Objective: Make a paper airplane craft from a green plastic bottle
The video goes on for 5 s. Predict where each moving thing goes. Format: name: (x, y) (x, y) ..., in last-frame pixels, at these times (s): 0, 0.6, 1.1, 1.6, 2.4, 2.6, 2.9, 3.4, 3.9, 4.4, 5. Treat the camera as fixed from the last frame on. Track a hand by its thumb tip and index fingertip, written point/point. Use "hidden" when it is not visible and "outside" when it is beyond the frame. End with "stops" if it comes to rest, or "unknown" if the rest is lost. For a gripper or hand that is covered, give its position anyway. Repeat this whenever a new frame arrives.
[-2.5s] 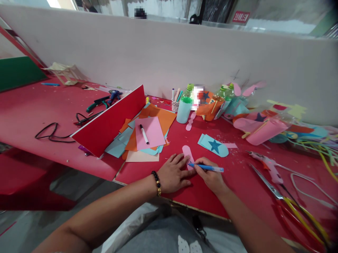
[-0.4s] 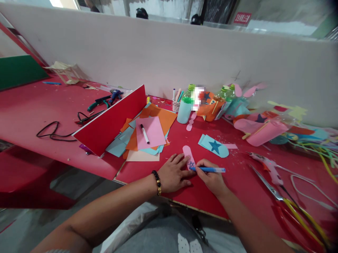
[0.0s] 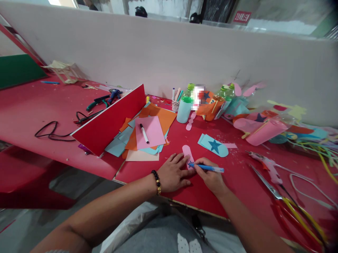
right hand: (196, 165)/(195, 166) (201, 165)/(202, 168) (200, 163)/(200, 167) (200, 164)/(200, 167) (200, 164)/(200, 167) (199, 164)/(200, 168) (198, 165)/(199, 168) (196, 165)/(197, 169) stops

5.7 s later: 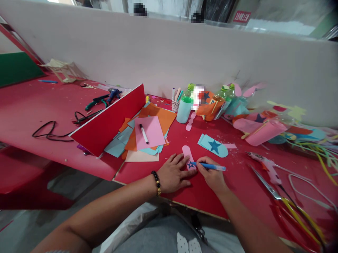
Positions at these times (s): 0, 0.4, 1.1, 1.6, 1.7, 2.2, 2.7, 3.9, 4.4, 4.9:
blue marker pen: (209, 166) (209, 166) (210, 167) (211, 166) (211, 166) (210, 166) (210, 166) (213, 167) (218, 167) (219, 165)
folded pink paper wing cutout with rounded ends: (189, 158) (189, 158) (188, 158) (188, 158) (188, 158) (189, 161) (191, 164) (192, 172) stops
right hand: (197, 162)/(198, 165) (198, 163)/(199, 166) (198, 163)/(198, 167) (200, 163)/(200, 166) (200, 162)/(201, 166) (199, 163)/(200, 167) (202, 160)/(199, 154) (201, 164)/(202, 155) (204, 167)/(205, 159) (202, 165)/(207, 157)

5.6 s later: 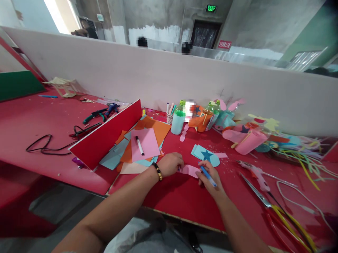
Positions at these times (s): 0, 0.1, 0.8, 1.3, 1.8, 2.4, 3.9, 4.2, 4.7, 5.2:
blue marker pen: (209, 177) (206, 177) (204, 182) (211, 173) (208, 176) (207, 178) (205, 178) (207, 175) (208, 175) (206, 179)
left hand: (178, 165)/(183, 170) (178, 163)/(181, 168) (187, 184)/(192, 176) (186, 192)/(192, 185) stops
right hand: (197, 171)/(199, 166) (197, 172)/(199, 167) (196, 175)/(197, 171) (200, 170)/(197, 171) (196, 174)/(196, 176) (195, 177)/(196, 181) (194, 176)/(193, 178) (198, 174)/(198, 177) (199, 173)/(199, 177) (194, 177)/(195, 181)

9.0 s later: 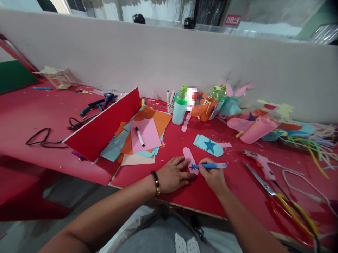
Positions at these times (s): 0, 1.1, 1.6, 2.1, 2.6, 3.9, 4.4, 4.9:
blue marker pen: (210, 166) (212, 167) (219, 164) (212, 168) (212, 168) (217, 165) (242, 161) (229, 151)
folded pink paper wing cutout with rounded ends: (190, 161) (190, 161) (190, 161) (187, 166) (185, 171) (188, 172) (187, 165) (182, 145)
left hand: (190, 183)/(196, 176) (190, 183)/(196, 176) (189, 183)/(196, 176) (183, 167)/(189, 169) (184, 166)/(188, 173) (187, 170)/(189, 175) (180, 162)/(188, 166) (176, 158)/(183, 148)
right hand: (201, 164)/(201, 168) (200, 166)/(201, 170) (207, 158)/(204, 156) (200, 159)/(199, 155) (196, 164)/(198, 156) (203, 164)/(205, 157) (229, 149)/(226, 146) (231, 149)/(225, 143)

